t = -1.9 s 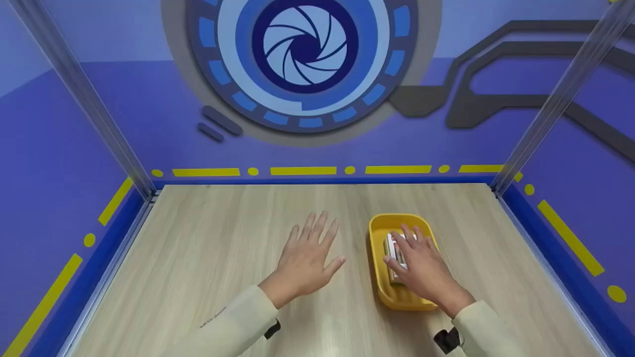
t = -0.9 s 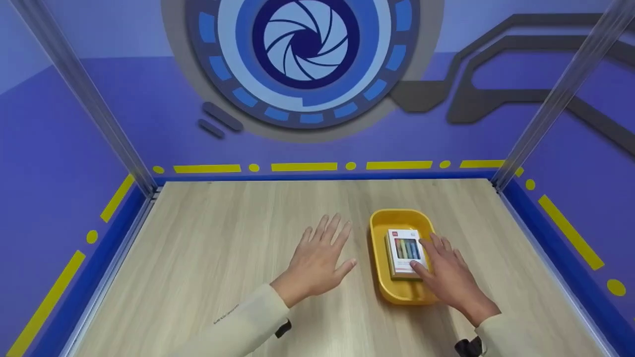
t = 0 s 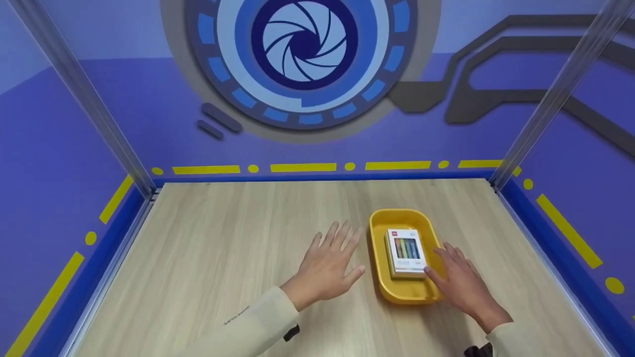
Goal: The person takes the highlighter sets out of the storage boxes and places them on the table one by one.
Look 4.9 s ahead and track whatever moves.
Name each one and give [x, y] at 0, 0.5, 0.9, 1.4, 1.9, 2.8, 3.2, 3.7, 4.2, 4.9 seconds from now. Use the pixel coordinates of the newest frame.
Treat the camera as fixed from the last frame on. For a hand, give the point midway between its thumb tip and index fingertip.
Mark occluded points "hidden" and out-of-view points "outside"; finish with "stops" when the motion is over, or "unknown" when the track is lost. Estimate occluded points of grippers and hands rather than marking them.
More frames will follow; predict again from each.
right hand: [428, 262] [432, 265] [433, 266] [433, 266] [436, 267] [428, 271] [427, 274] [428, 276] unknown

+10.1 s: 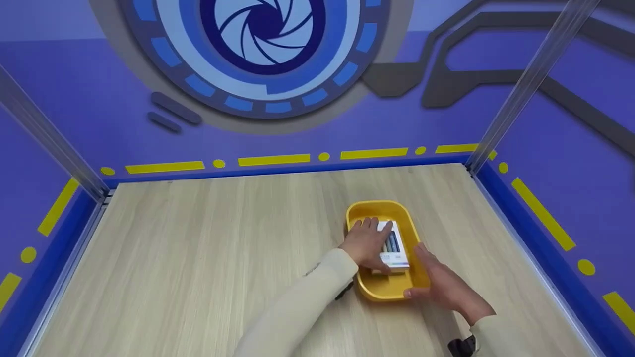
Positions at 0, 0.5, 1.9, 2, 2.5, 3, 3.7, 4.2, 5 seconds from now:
left hand: [395, 251] [397, 249] [386, 249] [385, 250] [384, 249] stops

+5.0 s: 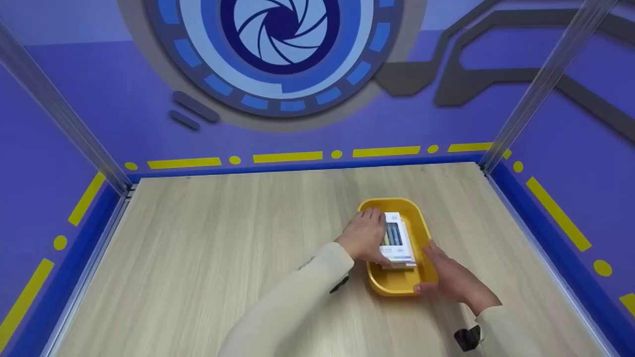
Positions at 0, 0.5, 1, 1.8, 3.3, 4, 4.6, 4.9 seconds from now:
white highlighter set box: [390, 235] [385, 231] [384, 232] [379, 229] [370, 230] [367, 230] [364, 229] [362, 229]
left hand: [391, 243] [387, 239] [387, 239] [382, 236] [373, 236] [370, 237] stops

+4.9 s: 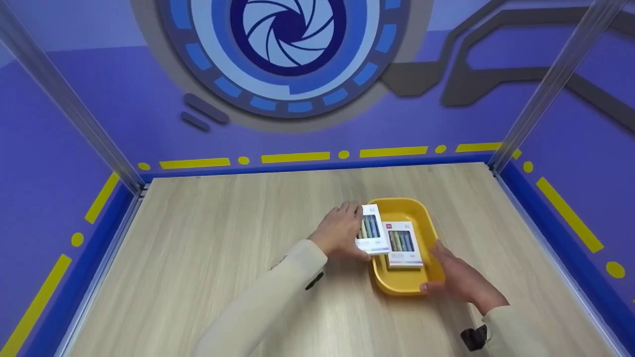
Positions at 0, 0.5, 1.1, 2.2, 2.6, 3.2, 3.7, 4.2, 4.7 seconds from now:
white highlighter set box: [368, 228] [364, 228] [361, 230] [358, 233] [358, 234] [355, 235] [352, 237] stops
left hand: [371, 235] [366, 235] [363, 237] [361, 239] [360, 240] [358, 240] [354, 242] stops

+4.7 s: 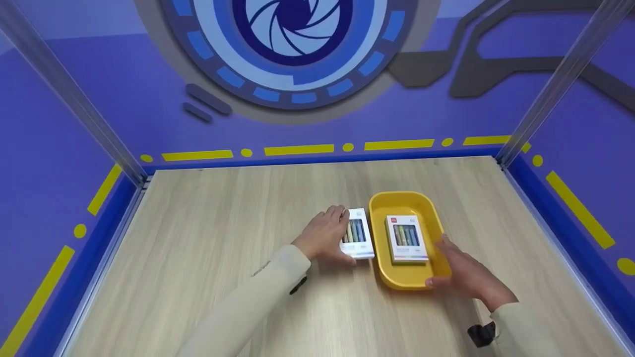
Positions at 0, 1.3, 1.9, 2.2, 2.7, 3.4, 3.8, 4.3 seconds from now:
white highlighter set box: [354, 233] [353, 242] [353, 245] [353, 246] stops
left hand: [357, 239] [355, 248] [355, 251] [356, 252] stops

